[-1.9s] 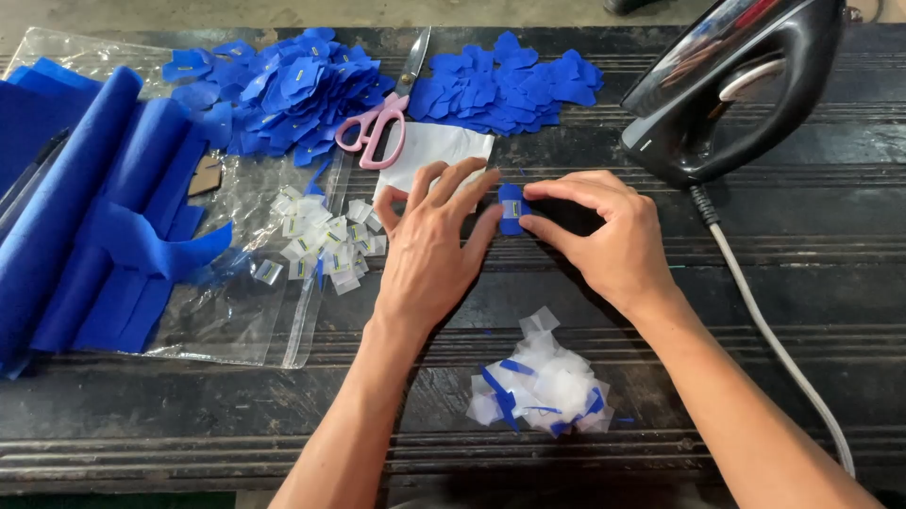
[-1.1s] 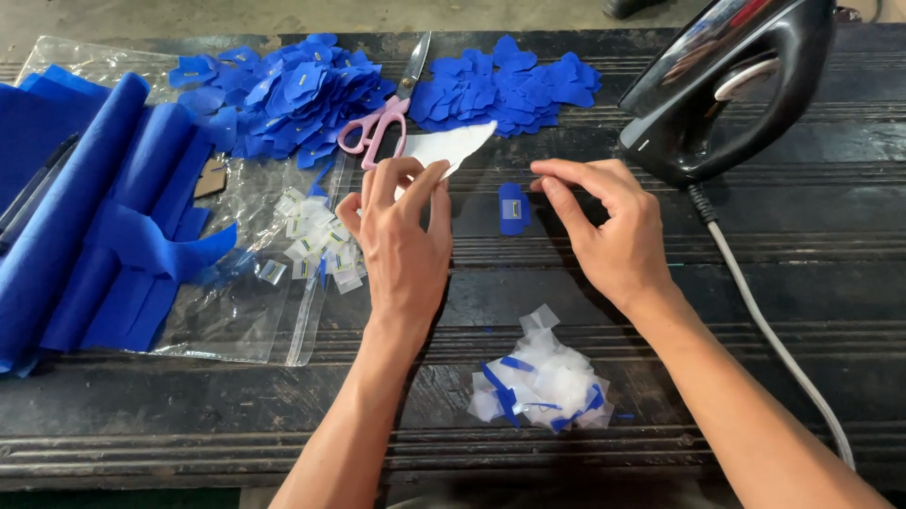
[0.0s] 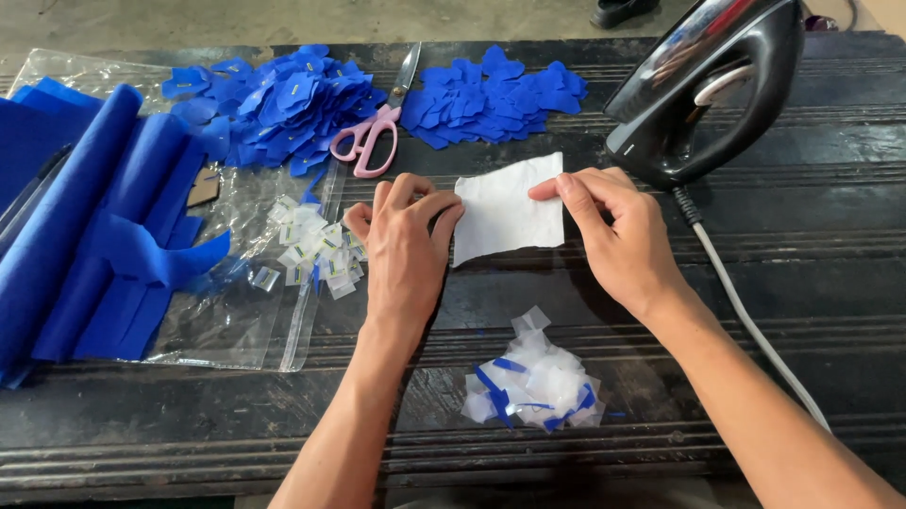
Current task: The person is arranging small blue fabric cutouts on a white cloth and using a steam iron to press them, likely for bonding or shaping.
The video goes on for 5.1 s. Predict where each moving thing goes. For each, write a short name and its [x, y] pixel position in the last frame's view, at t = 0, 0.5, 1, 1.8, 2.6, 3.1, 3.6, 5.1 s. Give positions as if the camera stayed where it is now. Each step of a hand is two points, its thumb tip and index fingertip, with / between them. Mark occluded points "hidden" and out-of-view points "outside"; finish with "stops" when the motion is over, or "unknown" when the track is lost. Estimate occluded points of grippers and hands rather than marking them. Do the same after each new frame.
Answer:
black steam iron: [709, 88] [709, 88] [709, 88] [709, 88] [650, 84] [615, 209] [628, 231] [644, 210]
right hand: [562, 174]/[535, 191] [538, 234]/[543, 210] [535, 238]/[542, 213] [710, 134]/[791, 131] [681, 76]/[702, 73] [593, 161]/[633, 172] [596, 206]/[654, 195] [615, 180]/[674, 169]

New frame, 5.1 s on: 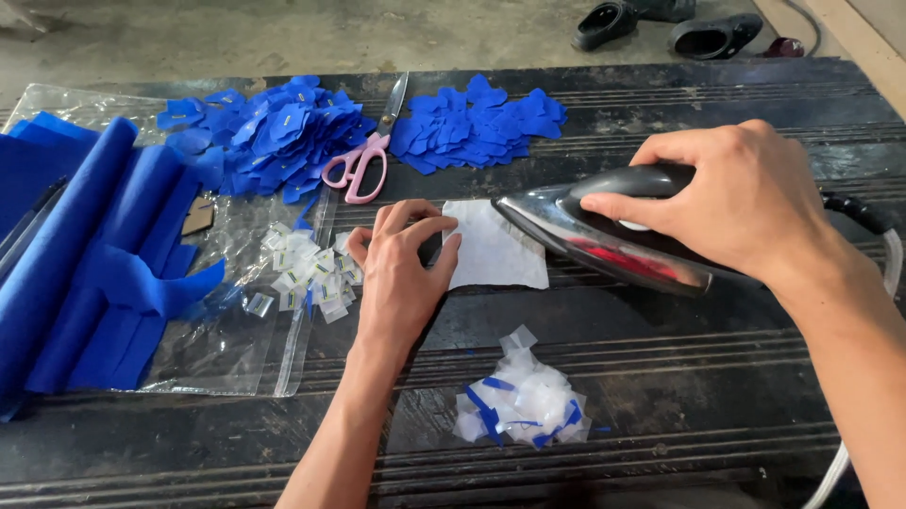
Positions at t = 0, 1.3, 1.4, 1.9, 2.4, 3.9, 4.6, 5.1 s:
white pressing cloth: [494, 246] [490, 245] [489, 245] [493, 244] [497, 244] [498, 236] [501, 226] [503, 227]
black steam iron: [620, 229] [614, 245] [613, 249] [625, 236] [672, 107] [684, 108] stops
left hand: [456, 240]/[459, 233] [456, 238]/[459, 231] [457, 239]/[460, 230] [456, 239]/[459, 232] [456, 240]/[459, 233] [502, 285]/[488, 238] [496, 270]/[495, 246] [498, 274]/[496, 246]
right hand: [591, 202]/[646, 191] [584, 229]/[624, 195] [585, 237]/[623, 204] [595, 191]/[632, 188] [738, 73]/[736, 101] [578, 237]/[585, 248] [541, 252]/[560, 272] [526, 252]/[550, 272]

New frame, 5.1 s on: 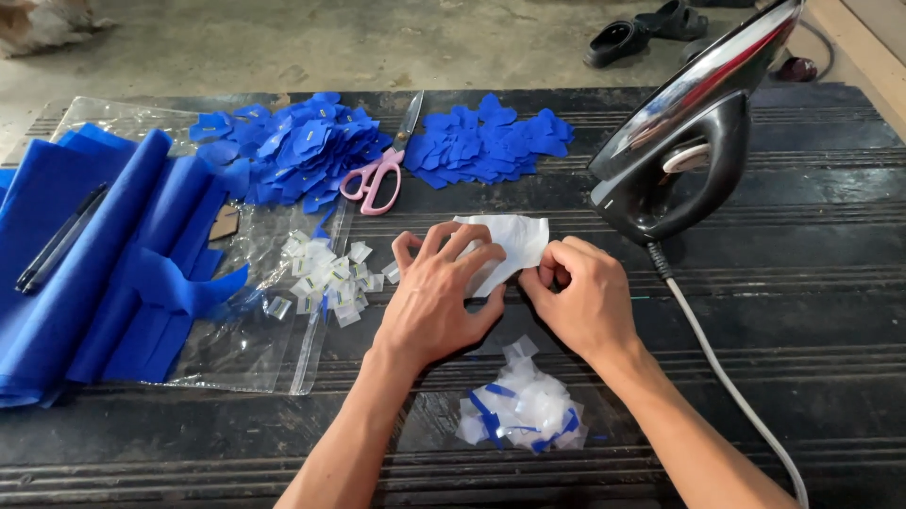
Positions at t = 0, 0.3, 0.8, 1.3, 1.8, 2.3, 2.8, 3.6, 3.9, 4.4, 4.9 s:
white pressing cloth: [508, 246] [503, 245] [496, 232] [471, 212] [442, 209] [442, 208] [428, 202] stops
left hand: [502, 290]/[501, 264] [493, 271]/[488, 273] [481, 253]/[486, 256] [450, 239]/[465, 218] [418, 247]/[434, 227] [424, 252]/[428, 222] [489, 257]/[496, 231] [497, 266]/[492, 239] [496, 270]/[494, 242] stops
right hand: [530, 270]/[552, 290] [525, 265]/[547, 285] [517, 264]/[514, 259] [512, 267]/[512, 262] [514, 273]/[510, 267] [515, 273]/[512, 267] [510, 276]/[519, 272] [507, 262]/[514, 248] stops

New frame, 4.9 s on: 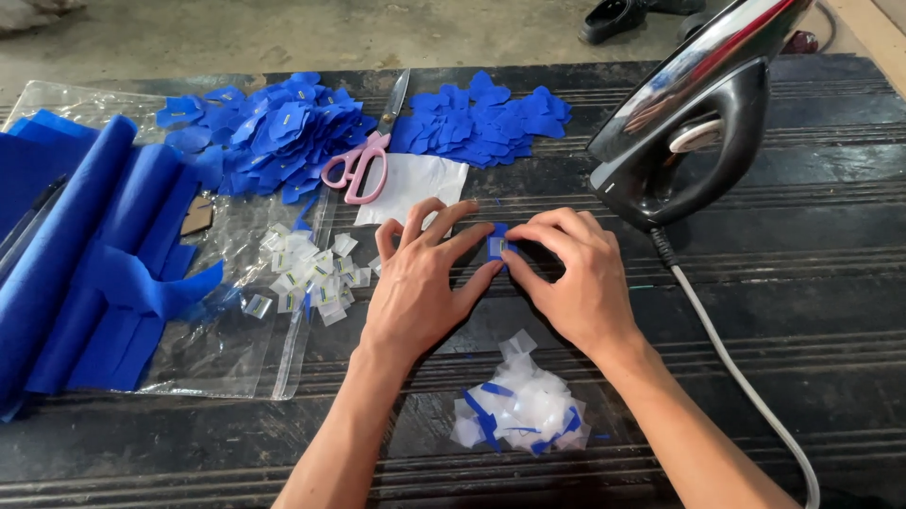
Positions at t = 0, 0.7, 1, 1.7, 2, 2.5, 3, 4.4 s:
clear label film: [497, 247] [498, 248] [499, 248] [498, 249] [499, 252] [521, 299] [517, 345] hidden
left hand: [495, 266]/[490, 231] [495, 266]/[491, 231] [494, 268]/[491, 232] [494, 269]/[491, 232] [493, 269]/[490, 233] [490, 266]/[486, 236] [487, 260]/[482, 239] [473, 253]/[457, 189]
right hand: [503, 251]/[510, 238] [503, 253]/[504, 238] [501, 255]/[504, 236] [502, 255]/[504, 235] [506, 254]/[510, 246] [523, 295]/[526, 288] [528, 348]/[528, 343] [502, 245]/[509, 205]

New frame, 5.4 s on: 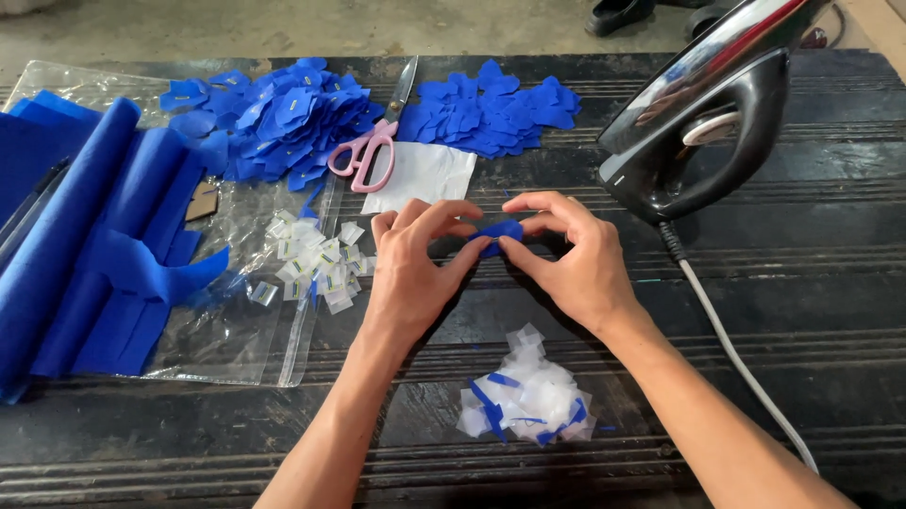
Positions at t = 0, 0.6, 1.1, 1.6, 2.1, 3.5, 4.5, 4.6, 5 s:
blue fabric cutout: [497, 236] [494, 231] [501, 230] [461, 198] hidden hidden hidden hidden hidden
blue fabric cutout: hidden hidden hidden hidden hidden [487, 148] [507, 239] [507, 239] [497, 235]
left hand: [492, 244]/[480, 213] [485, 237]/[480, 213] [483, 234]/[481, 223] [443, 203]/[446, 197] [269, 118]/[241, 122] [465, 212]/[472, 207] [466, 248]/[501, 261] [466, 245]/[501, 260] [453, 243]/[487, 248]
right hand: [493, 242]/[502, 211] [505, 227]/[504, 207] [495, 240]/[506, 203] [529, 214]/[516, 200] [532, 221]/[519, 206] [500, 174]/[495, 149] [535, 234]/[522, 231] [533, 232]/[523, 229] [523, 235]/[517, 234]

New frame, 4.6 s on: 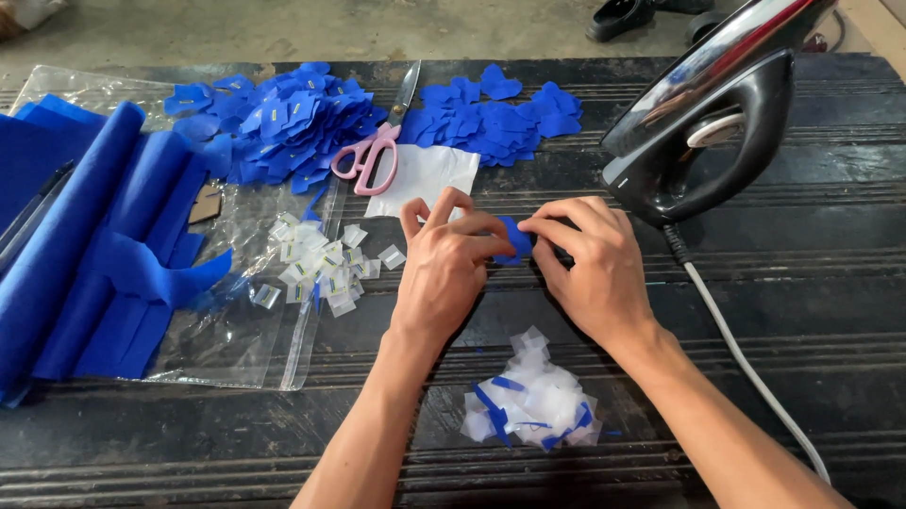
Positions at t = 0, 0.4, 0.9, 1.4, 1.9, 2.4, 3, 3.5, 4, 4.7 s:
blue fabric cutout: [514, 240] [504, 236] [502, 237] [504, 238] [501, 240] [497, 249] stops
clear label film: [391, 257] [391, 257] [391, 257] [391, 257] [392, 256] [500, 217] [516, 233] stops
left hand: [471, 248]/[506, 263] [458, 245]/[492, 250] [412, 224]/[447, 246] [414, 246]/[394, 231] [404, 254]/[396, 253] [500, 215]/[497, 218] [510, 232]/[515, 228] [501, 237]/[507, 228] [518, 237]/[519, 236] [513, 242]/[517, 233]
right hand: [538, 235]/[528, 232] [528, 238]/[522, 237] [531, 242]/[519, 242] [536, 235]/[522, 235] [530, 236]/[518, 234] [521, 235]/[515, 223] [523, 228]/[520, 223] [519, 233]/[518, 216] [521, 232]/[515, 214] [521, 234]/[522, 217]

